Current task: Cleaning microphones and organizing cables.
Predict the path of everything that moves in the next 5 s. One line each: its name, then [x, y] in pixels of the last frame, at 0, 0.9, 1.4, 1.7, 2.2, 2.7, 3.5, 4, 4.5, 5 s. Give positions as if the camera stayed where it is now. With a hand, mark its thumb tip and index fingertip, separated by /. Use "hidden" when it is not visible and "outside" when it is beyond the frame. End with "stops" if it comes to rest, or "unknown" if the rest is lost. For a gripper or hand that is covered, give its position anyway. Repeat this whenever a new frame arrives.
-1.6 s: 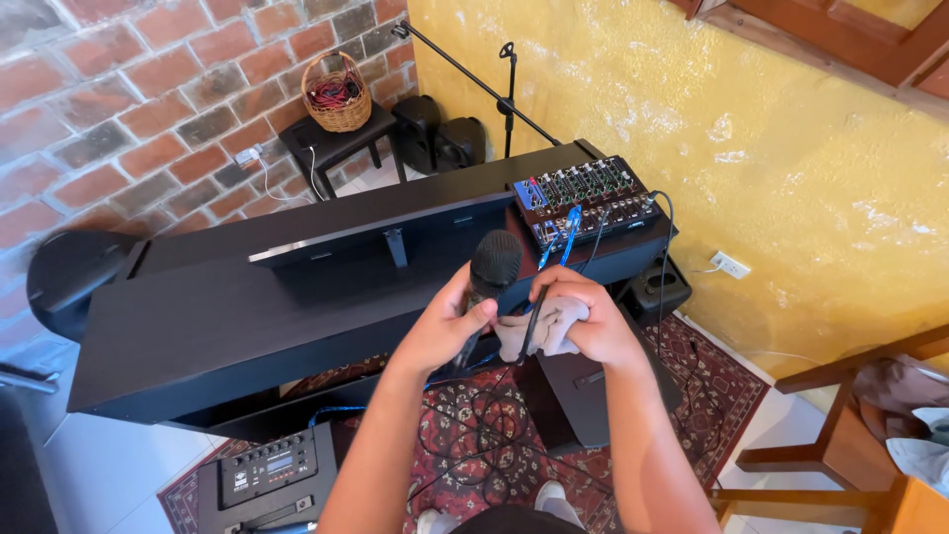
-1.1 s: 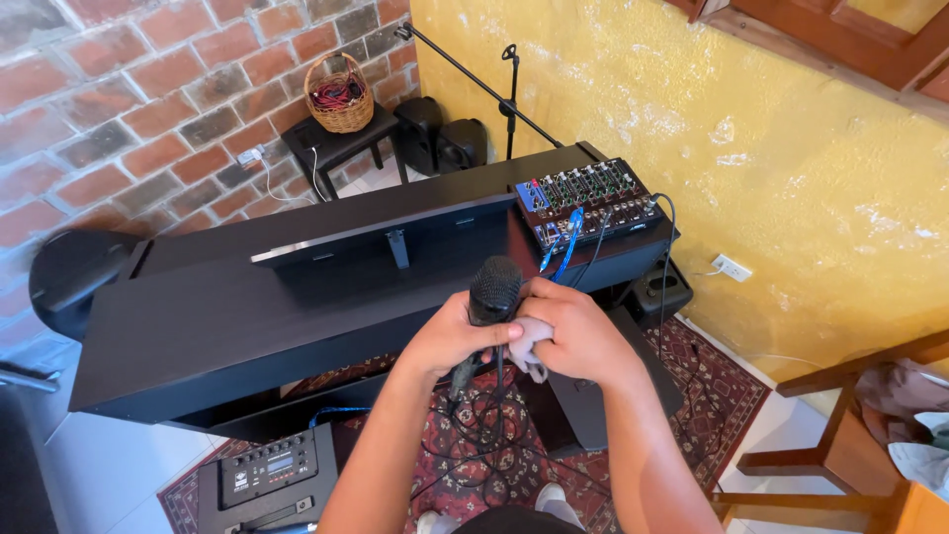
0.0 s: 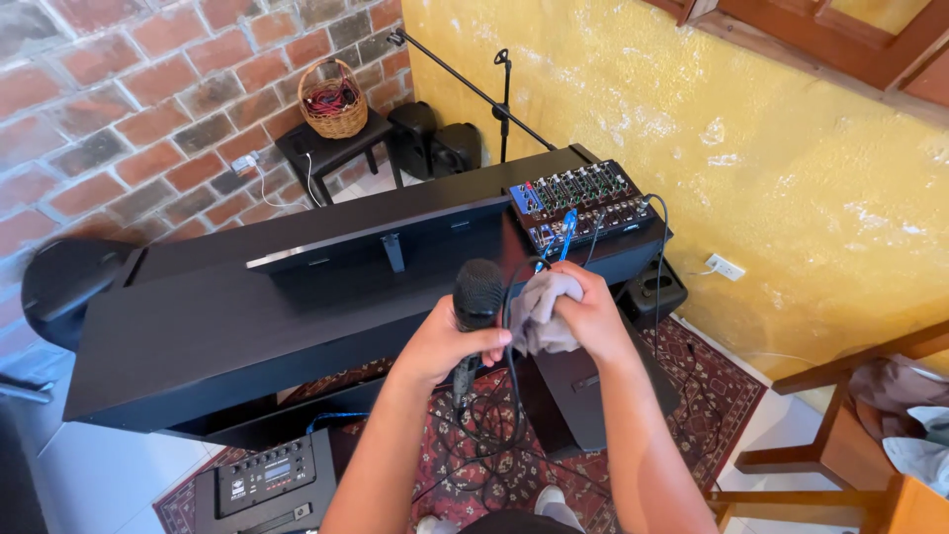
black handheld microphone: [476, 307] [477, 292] [419, 284] [373, 273] [441, 287] [456, 298] [458, 293] [459, 299] [403, 280] [443, 283]
black microphone cable: [497, 403] [487, 399] [452, 381] [435, 367] [438, 376] [441, 390] [441, 387] [451, 392] [431, 366] [460, 389]
light gray cleaning cloth: [544, 313] [516, 342] [523, 369] [542, 392] [547, 401] [547, 319] [542, 321] [495, 347] [522, 383] [535, 389]
left hand: [506, 334]/[497, 320] [506, 313]/[498, 257] [458, 274]/[452, 276] [409, 262]/[397, 271] [479, 306]/[464, 301] [491, 335]/[479, 323] [486, 331]/[471, 318] [495, 333]/[482, 320] [454, 299]/[429, 290] [487, 305]/[468, 298]
right hand: [549, 298]/[542, 286] [528, 325]/[514, 314] [527, 359]/[511, 354] [532, 376]/[515, 377] [555, 393]/[530, 391] [573, 287]/[561, 272] [577, 331]/[524, 292] [496, 340]/[484, 310] [528, 344]/[510, 337] [533, 388]/[511, 375]

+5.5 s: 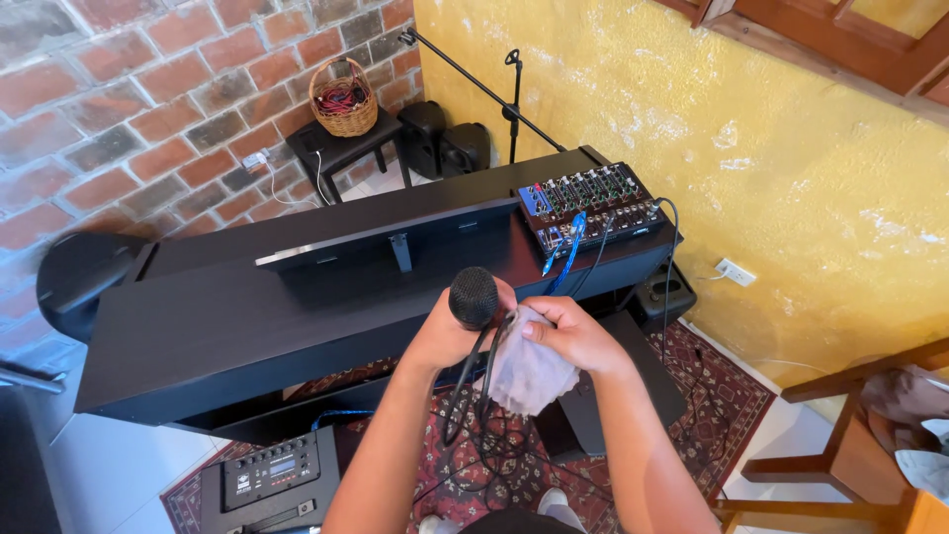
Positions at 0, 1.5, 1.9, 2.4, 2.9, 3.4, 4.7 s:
black handheld microphone: [473, 303] [472, 299] [480, 307] [397, 269] [384, 260] [461, 299] [344, 276]
black microphone cable: [472, 386] [489, 376] [496, 373] [449, 324] [430, 341] [492, 361] [413, 335]
light gray cleaning cloth: [529, 365] [535, 362] [528, 339] [520, 376] [538, 381] [526, 339] [517, 377]
left hand: [509, 337]/[505, 309] [506, 332]/[496, 314] [505, 337]/[507, 300] [446, 279]/[432, 269] [427, 275]/[418, 257] [491, 331]/[487, 304] [407, 281]/[393, 271]
right hand: [522, 327]/[514, 326] [544, 347]/[525, 339] [515, 304]/[509, 293] [502, 348]/[499, 345] [541, 371]/[517, 367] [521, 303]/[507, 292] [510, 364]/[501, 355]

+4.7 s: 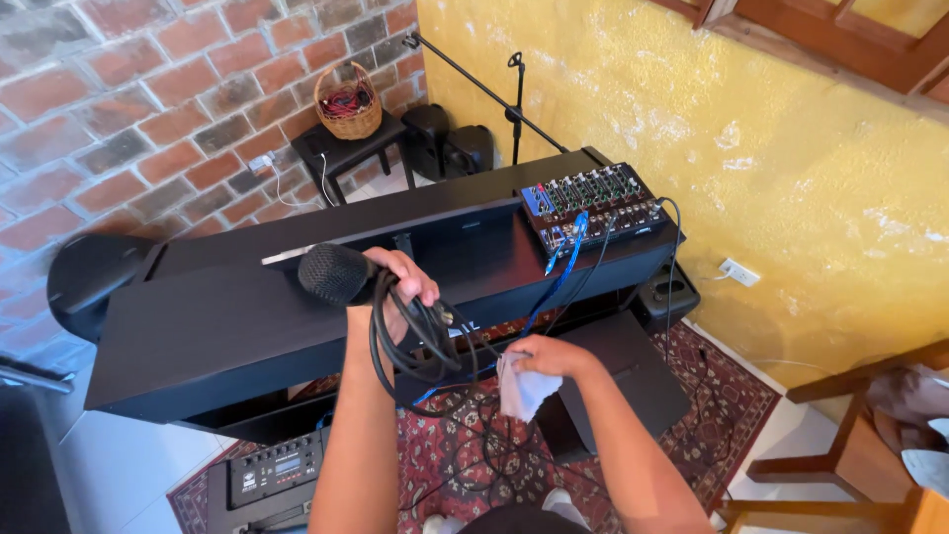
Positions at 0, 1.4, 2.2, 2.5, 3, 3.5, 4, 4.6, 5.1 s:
black handheld microphone: [356, 282] [441, 305] [397, 280] [437, 293] [467, 298] [467, 293] [367, 264] [381, 260] [454, 303]
black microphone cable: [421, 341] [486, 351] [444, 344] [469, 366] [506, 346] [506, 349] [426, 331] [425, 342] [466, 370]
light gray cleaning cloth: [523, 386] [514, 350] [549, 395] [542, 379] [521, 304] [511, 309] [534, 407] [560, 376] [533, 369]
left hand: [418, 288]/[403, 277] [498, 314]/[484, 301] [450, 304]/[437, 287] [468, 323]/[468, 306] [499, 316]/[491, 292] [511, 306]/[496, 289] [424, 281]/[411, 261] [434, 277]/[426, 264] [471, 328]/[474, 314]
right hand: [516, 372]/[507, 364] [509, 316]/[495, 301] [538, 380]/[525, 375] [548, 360]/[530, 356] [520, 289]/[510, 272] [510, 297]/[503, 279] [518, 392]/[510, 386] [534, 366]/[526, 355] [539, 348]/[521, 342]

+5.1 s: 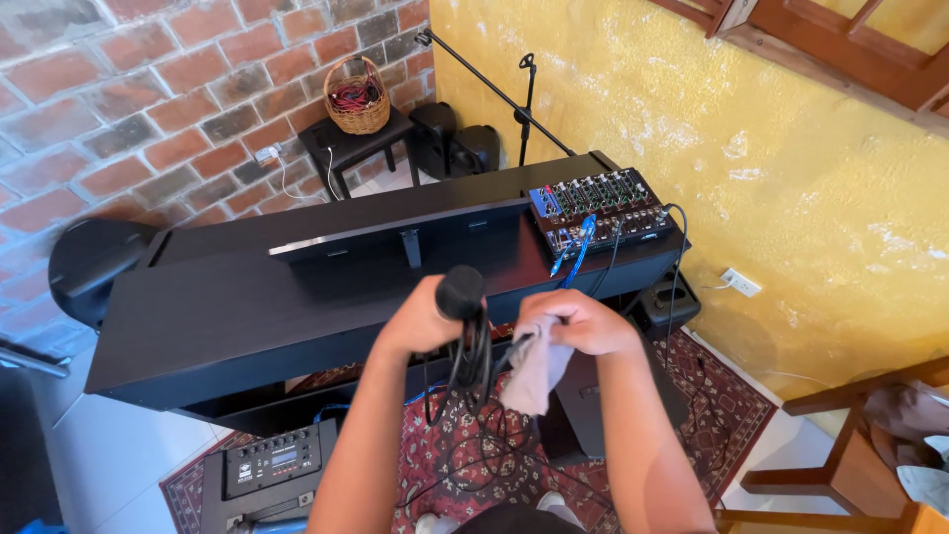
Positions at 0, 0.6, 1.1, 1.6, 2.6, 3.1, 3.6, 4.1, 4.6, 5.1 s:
black handheld microphone: [458, 297] [481, 302] [400, 279] [431, 278] [498, 330] [366, 272] [423, 272] [469, 302] [478, 319] [377, 297]
black microphone cable: [469, 363] [513, 351] [456, 342] [457, 348] [528, 377] [432, 348] [465, 348] [517, 358] [521, 361] [440, 364]
light gray cleaning cloth: [535, 365] [525, 307] [512, 366] [560, 382] [526, 295] [523, 400] [553, 373] [515, 284] [511, 339] [509, 374]
left hand: [475, 322]/[478, 309] [506, 313]/[506, 285] [468, 292]/[445, 273] [456, 284]/[456, 284] [528, 329]/[521, 308] [421, 287]/[413, 269] [469, 294]/[455, 284] [489, 311]/[495, 299] [510, 309]/[500, 291] [453, 300]/[422, 276]
right hand: [543, 343]/[525, 338] [518, 293]/[513, 271] [511, 343]/[501, 331] [564, 376]/[540, 365] [529, 311]/[517, 277] [508, 381]/[498, 369] [573, 361]/[544, 357] [527, 288]/[519, 264] [510, 309]/[499, 274] [504, 360]/[493, 350]

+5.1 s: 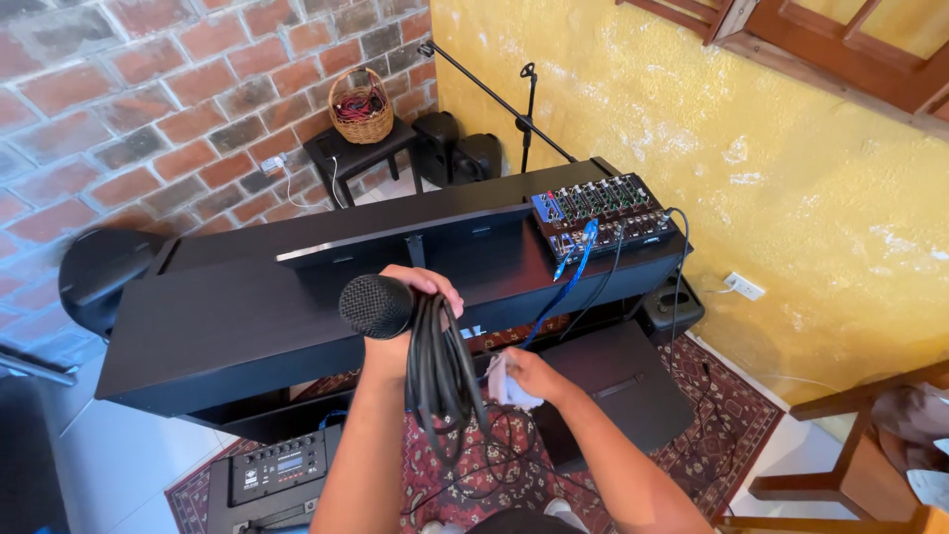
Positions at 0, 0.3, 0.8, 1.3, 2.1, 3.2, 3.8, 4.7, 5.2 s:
black handheld microphone: [380, 307] [388, 293] [462, 317] [508, 350] [454, 325] [387, 267] [406, 266] [457, 307] [427, 294]
black microphone cable: [442, 374] [447, 360] [488, 381] [521, 400] [499, 388] [460, 316] [468, 326] [505, 368] [491, 355]
light gray cleaning cloth: [512, 383] [528, 376] [540, 353] [516, 302] [514, 328] [566, 412] [566, 407] [526, 296] [519, 343]
left hand: [454, 310]/[424, 287] [450, 304]/[427, 283] [482, 328]/[487, 315] [523, 355]/[531, 321] [491, 330]/[493, 323] [435, 279]/[424, 266] [444, 278]/[430, 270] [504, 326]/[495, 308] [486, 314]/[471, 293]
right hand: [507, 369]/[496, 359] [521, 357]/[513, 360] [553, 328]/[538, 317] [527, 309]/[519, 285] [508, 330]/[503, 314] [571, 390]/[555, 388] [570, 391]/[557, 385] [537, 303]/[527, 278] [514, 339]/[509, 333]

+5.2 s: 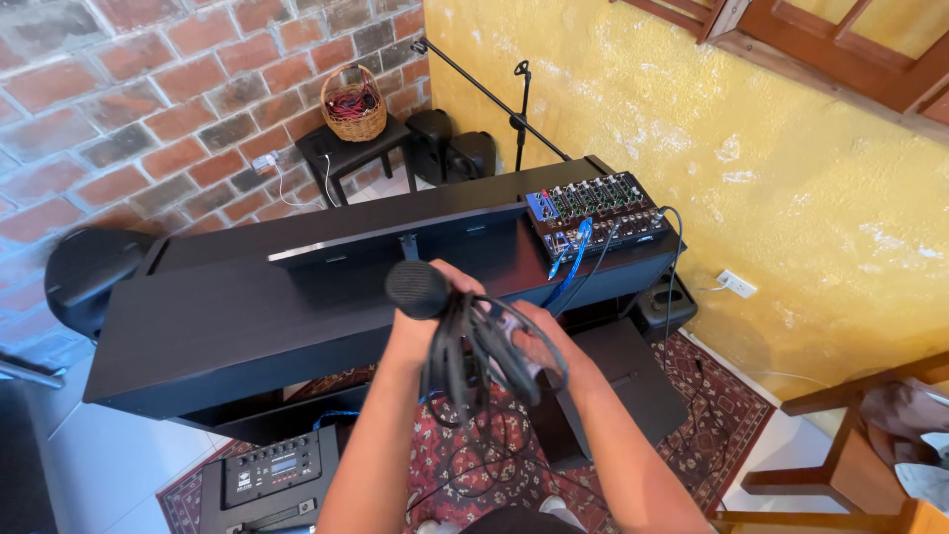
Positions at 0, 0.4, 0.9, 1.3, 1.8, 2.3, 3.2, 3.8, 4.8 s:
black handheld microphone: [420, 292] [358, 267] [459, 315] [478, 324] [536, 330] [613, 337] [502, 243] [557, 203] [576, 175]
black microphone cable: [483, 353] [435, 326] [477, 389] [516, 381] [580, 373] [642, 377] [551, 306] [579, 305] [574, 305]
light gray cleaning cloth: [512, 341] [542, 380] [558, 352] [538, 316] [563, 301] [623, 302] [600, 303] [605, 303] [624, 308]
left hand: [478, 312]/[463, 291] [421, 275]/[402, 257] [477, 345]/[474, 320] [505, 341]/[503, 324] [556, 334]/[554, 309] [628, 340]/[634, 314] [558, 266]/[546, 242] [623, 226]/[607, 193] [635, 200]/[616, 173]
right hand: [506, 337]/[502, 331] [541, 366]/[528, 361] [563, 327]/[549, 321] [537, 318]/[529, 295] [553, 313]/[554, 284] [613, 312]/[612, 292] [594, 297]/[595, 294] [613, 289]/[607, 285] [636, 300]/[622, 286]

